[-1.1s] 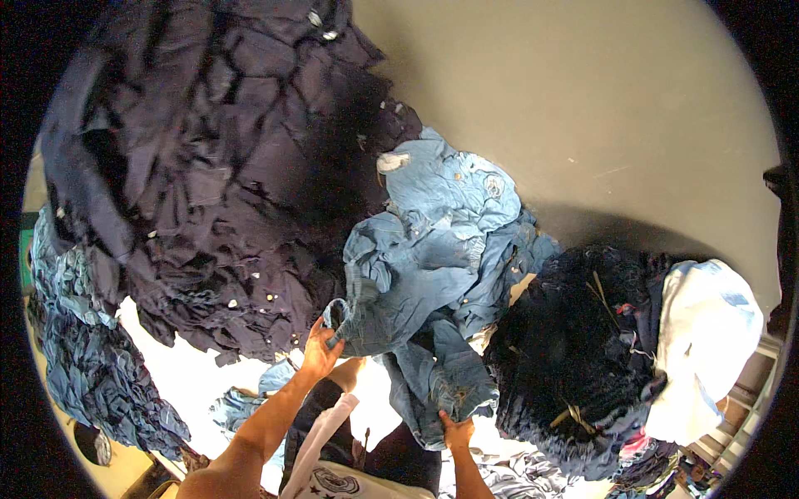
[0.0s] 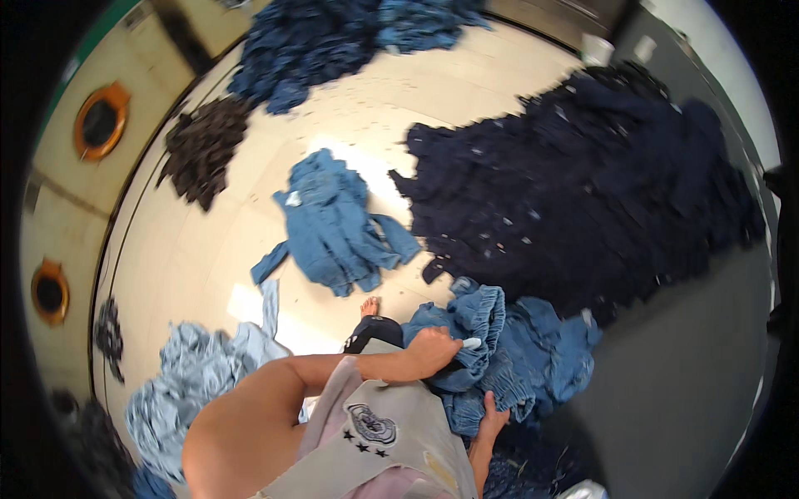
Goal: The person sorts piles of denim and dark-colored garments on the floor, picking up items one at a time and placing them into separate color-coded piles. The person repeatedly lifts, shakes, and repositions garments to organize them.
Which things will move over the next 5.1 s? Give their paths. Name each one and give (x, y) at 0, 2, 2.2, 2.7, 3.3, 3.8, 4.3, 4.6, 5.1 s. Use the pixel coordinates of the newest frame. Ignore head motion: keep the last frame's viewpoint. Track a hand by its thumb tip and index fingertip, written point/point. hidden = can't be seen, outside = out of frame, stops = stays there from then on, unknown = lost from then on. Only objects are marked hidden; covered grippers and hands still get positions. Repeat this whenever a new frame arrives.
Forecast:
blue denim jeans bundle: (474, 356) (330, 194) stops
blue denim jeans bundle: hidden (515, 351) (515, 351) (515, 351) (515, 356) (503, 362) (468, 383) (460, 383) (488, 364)
left hand: (449, 359)/(457, 341) (386, 274)/(382, 278) (416, 281)/(410, 283) (471, 250)/(462, 250) (547, 350)/(545, 342) (519, 329)/(516, 329) (513, 302)/(523, 288) (545, 338)/(558, 337) (495, 391)/(497, 386)
right hand: (486, 392)/(499, 385) (433, 407)/(437, 406) (435, 424)/(432, 424) (436, 388)/(437, 389) (522, 370)/(520, 388) (494, 380)/(492, 383) (468, 399)/(459, 400) (462, 383)/(457, 390) (500, 389)/(486, 387)

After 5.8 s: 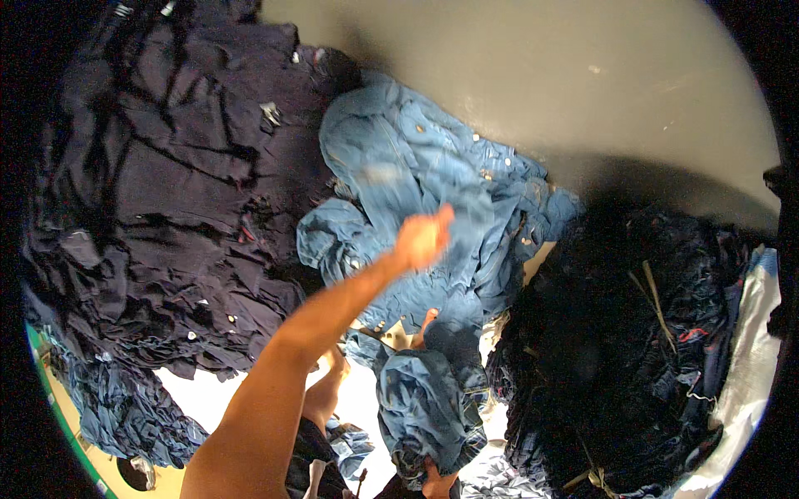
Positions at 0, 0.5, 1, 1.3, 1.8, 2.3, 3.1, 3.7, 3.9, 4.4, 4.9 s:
blue denim jeans bundle: (427, 405) (412, 395) (361, 378) (376, 434) (366, 456) (319, 478) (274, 444) stops
left hand: (443, 239)/(442, 229) outside (246, 470)/(252, 429) unknown
right hand: (424, 462)/(446, 448) (416, 451)/(411, 430) outside outside outside outside outside/(329, 496) (436, 486)/(435, 479) (438, 477)/(440, 470) (426, 454)/(428, 448) (490, 289)/(499, 298)

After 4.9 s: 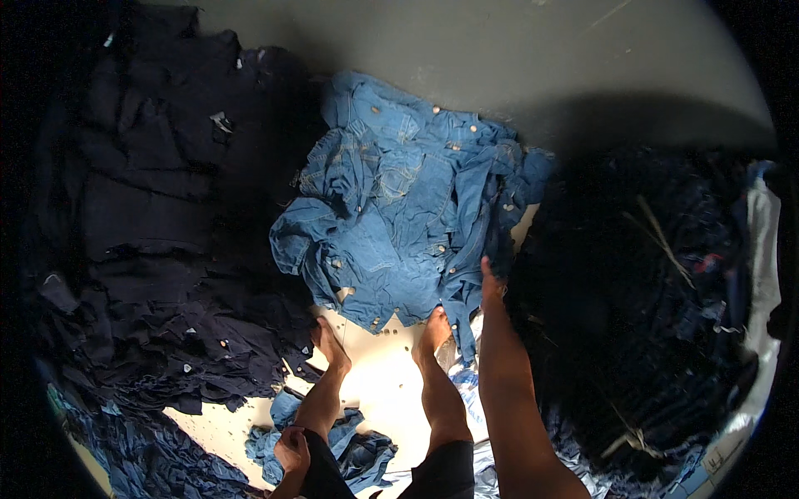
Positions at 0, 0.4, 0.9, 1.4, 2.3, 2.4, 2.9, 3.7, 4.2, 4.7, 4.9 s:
blue denim jeans bundle: (484, 237) (433, 265) (379, 377) (405, 397) (449, 370) (449, 360) (450, 367) (435, 369) (412, 379) (437, 417) (434, 418)
left hand: (298, 434)/(301, 432) (309, 397)/(317, 401) (360, 415)/(346, 387) (403, 458)/(394, 419) (376, 240)/(363, 215) (396, 343)/(397, 307) (419, 347)/(417, 346) (333, 244)/(318, 236) (459, 498)/(463, 466) (469, 334)/(468, 316) (399, 203)/(368, 191)
right hand: (481, 263)/(492, 271) (397, 336)/(403, 316) (486, 367)/(462, 358) (463, 384)/(455, 361) (467, 438)/(474, 428) (467, 419)/(477, 405) (477, 440)/(490, 431) (458, 435)/(472, 430) (439, 473)/(452, 456) (463, 486)/(477, 469) (454, 497)/(468, 481)

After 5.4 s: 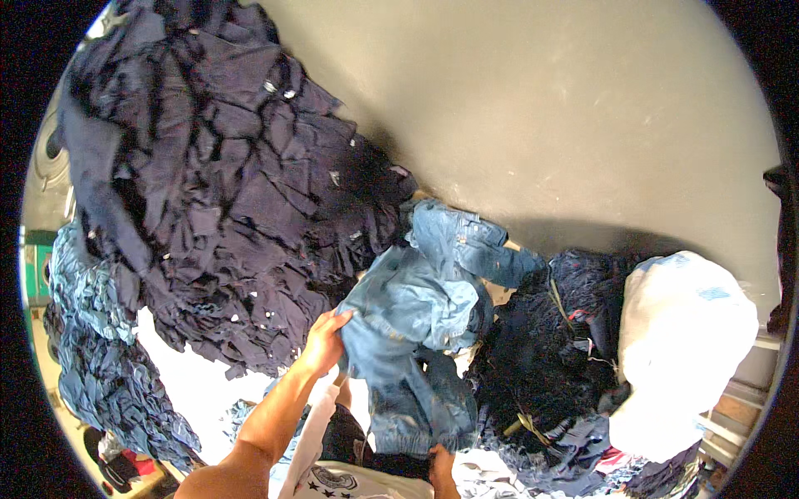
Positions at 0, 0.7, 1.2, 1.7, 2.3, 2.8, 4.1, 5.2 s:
blue denim jeans bundle: (422, 399) (423, 361) (432, 356) (377, 342) (349, 353) (322, 390) (272, 441) (272, 441)
blue denim jeans: (406, 306) (252, 479) (225, 483) outside outside outside outside (267, 472)
left hand: (346, 313)/(359, 308) outside/(283, 463) (205, 480)/(212, 462) outside/(307, 485) outside outside outside outside
right hand: (432, 450)/(437, 445) (380, 491)/(390, 462) outside/(388, 482) outside/(323, 497) (319, 496)/(312, 474) outside (365, 470)/(370, 466) (429, 485)/(431, 481)

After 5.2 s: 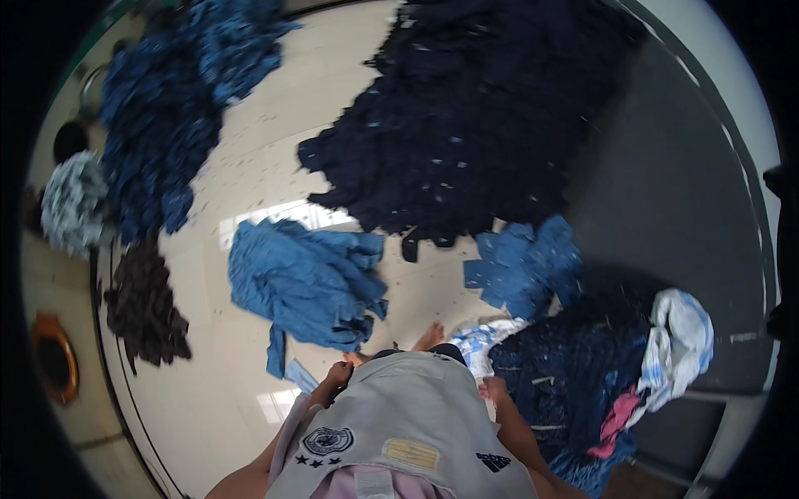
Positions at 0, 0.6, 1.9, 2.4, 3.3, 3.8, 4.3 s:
blue denim jeans bundle: (531, 256) (531, 256) (544, 247) (497, 286) (504, 290) (478, 322) (476, 309)
left hand: (352, 360)/(349, 369) (393, 275)/(386, 281) (553, 258)/(546, 261) (512, 270)/(505, 287) (518, 285)/(526, 292) (505, 257)/(505, 249) (513, 265)/(516, 264)
right hand: (482, 379)/(480, 379) (497, 361)/(493, 361) (499, 324)/(498, 324) (533, 266)/(529, 267) (552, 291)/(542, 293) (502, 323)/(504, 329) (495, 306)/(490, 310)

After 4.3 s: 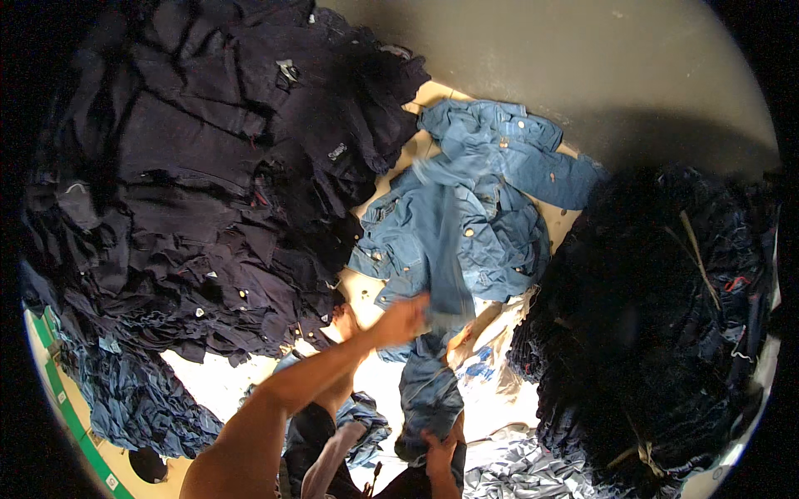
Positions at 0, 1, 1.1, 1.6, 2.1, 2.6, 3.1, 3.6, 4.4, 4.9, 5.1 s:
blue denim jeans bundle: (431, 387) (420, 387) (431, 404) (464, 395) (453, 414) (422, 461) hidden hidden hidden hidden hidden
left hand: (418, 315)/(421, 306) (457, 295)/(437, 275) (451, 361)/(444, 330) (427, 493)/(429, 484) (489, 256)/(474, 259) outside unknown
right hand: (430, 430)/(434, 420) (420, 492)/(430, 474) (479, 474)/(470, 465) (476, 457)/(485, 437) (430, 484)/(451, 475) (481, 448)/(466, 440) outside outside outside outside outside

